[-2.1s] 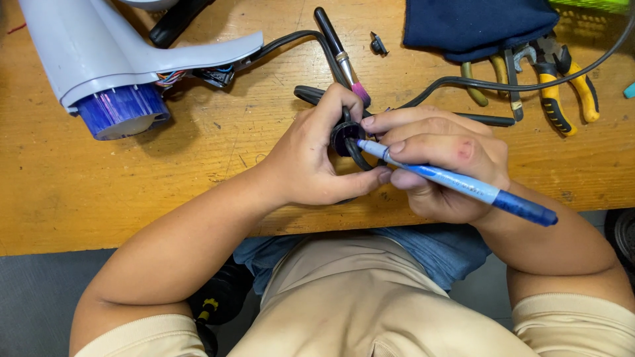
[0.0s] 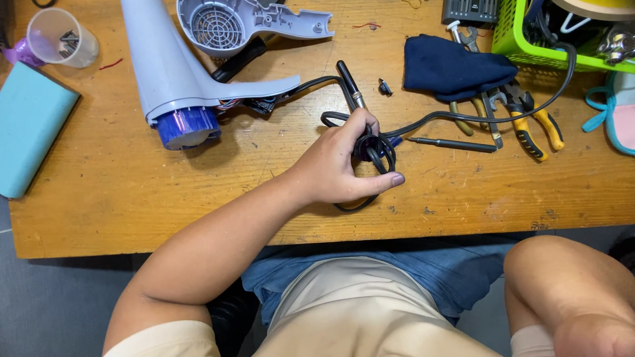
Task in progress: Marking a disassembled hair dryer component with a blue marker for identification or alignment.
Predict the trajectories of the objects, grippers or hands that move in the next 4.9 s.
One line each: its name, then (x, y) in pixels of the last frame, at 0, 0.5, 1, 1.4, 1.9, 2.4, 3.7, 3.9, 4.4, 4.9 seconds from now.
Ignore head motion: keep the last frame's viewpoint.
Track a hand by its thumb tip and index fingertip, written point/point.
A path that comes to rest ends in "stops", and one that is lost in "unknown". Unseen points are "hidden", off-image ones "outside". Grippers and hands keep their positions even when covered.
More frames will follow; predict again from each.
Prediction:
blue marker pen: hidden hidden (567, 309) (426, 179) (398, 139) (405, 126) (407, 147) (419, 139) (426, 141) (416, 141)
dark round cord collar of the hair dryer: (368, 149) (365, 150) (357, 149) (350, 150) (363, 168) (363, 168) (360, 159) (368, 151) (376, 150) (364, 152)
black power cord: (385, 137) (384, 137) (381, 133) (380, 130) (359, 108) (353, 97) (355, 73) (360, 70) (368, 69) (364, 73)
left hand: (396, 179)/(373, 137) (395, 180)/(371, 140) (396, 181)/(367, 141) (391, 182)/(356, 144) (363, 184)/(386, 163) (361, 139)/(378, 173) (346, 138)/(358, 119) (350, 162)/(357, 126) (375, 162)/(356, 128) (362, 165)/(366, 124)

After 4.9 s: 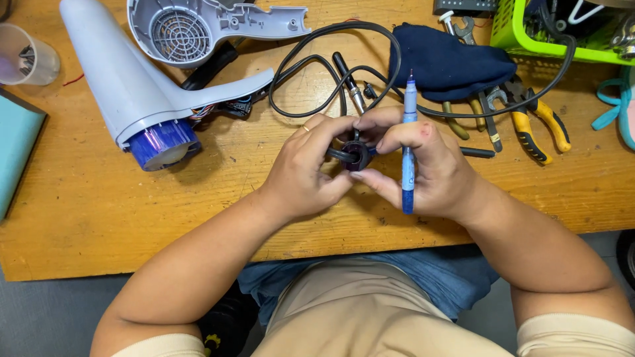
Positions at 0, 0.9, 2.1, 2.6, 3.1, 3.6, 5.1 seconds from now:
blue marker pen: (409, 144) (459, 172) (448, 174) (448, 180) (436, 181) (448, 171) (445, 179)
left hand: (355, 168)/(357, 125) (351, 168)/(347, 138) (351, 169)/(346, 140) stops
right hand: (359, 180)/(385, 148) (399, 167)/(397, 153) (390, 168)/(384, 154) (387, 172)/(384, 159) (382, 173)/(377, 157) (387, 166)/(384, 151) (383, 170)/(379, 157)

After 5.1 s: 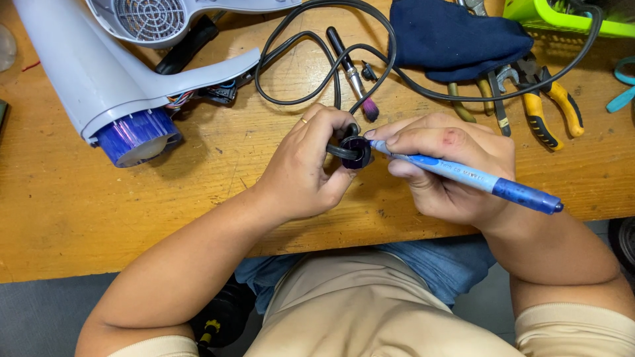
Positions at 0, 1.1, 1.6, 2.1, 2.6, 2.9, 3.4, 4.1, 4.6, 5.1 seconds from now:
blue marker pen: (464, 176) (461, 187) stops
right hand: (393, 165)/(388, 149) (392, 175)/(387, 158) (390, 181)/(386, 163) (395, 178)/(400, 166) (393, 180)/(397, 168) stops

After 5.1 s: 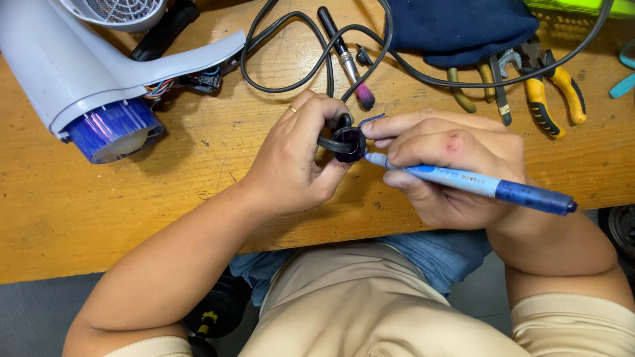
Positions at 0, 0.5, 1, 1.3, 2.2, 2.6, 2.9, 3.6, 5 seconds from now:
blue marker pen: (469, 181) (472, 178) (479, 177) (480, 177) (470, 179) (474, 182) (480, 173) stops

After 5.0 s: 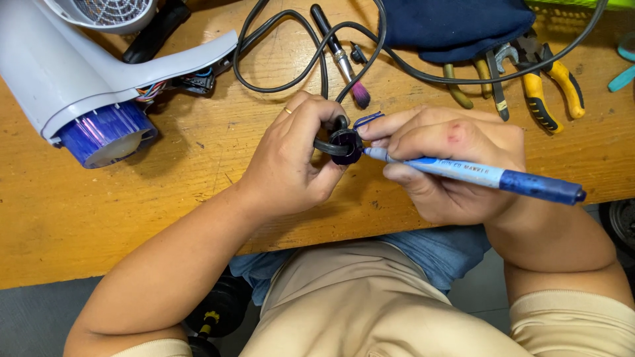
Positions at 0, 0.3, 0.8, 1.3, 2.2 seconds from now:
right hand: (391, 167)/(396, 157) (391, 169)/(396, 159) (390, 167)/(396, 154) (389, 167)/(394, 154) (389, 160)/(396, 145)

